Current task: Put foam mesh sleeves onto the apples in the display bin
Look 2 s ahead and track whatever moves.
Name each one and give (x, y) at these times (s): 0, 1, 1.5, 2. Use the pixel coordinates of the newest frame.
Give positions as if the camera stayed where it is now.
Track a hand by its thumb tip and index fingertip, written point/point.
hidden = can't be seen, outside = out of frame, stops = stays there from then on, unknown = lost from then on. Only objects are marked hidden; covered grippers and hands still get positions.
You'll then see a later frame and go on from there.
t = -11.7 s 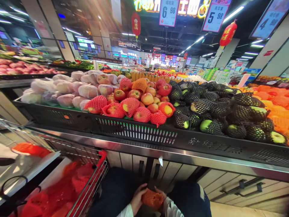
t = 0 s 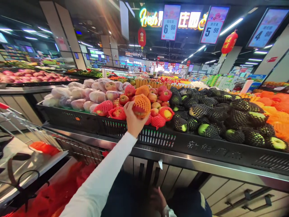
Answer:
orange foam mesh sleeve: (142, 103) (150, 103) stops
red-yellow apple: (140, 110) (150, 100) stops
left hand: (149, 114)/(136, 101) (111, 136)/(98, 127) unknown
right hand: (161, 187)/(154, 190) (159, 187)/(153, 193) (153, 191)/(152, 199) (152, 193)/(152, 199)

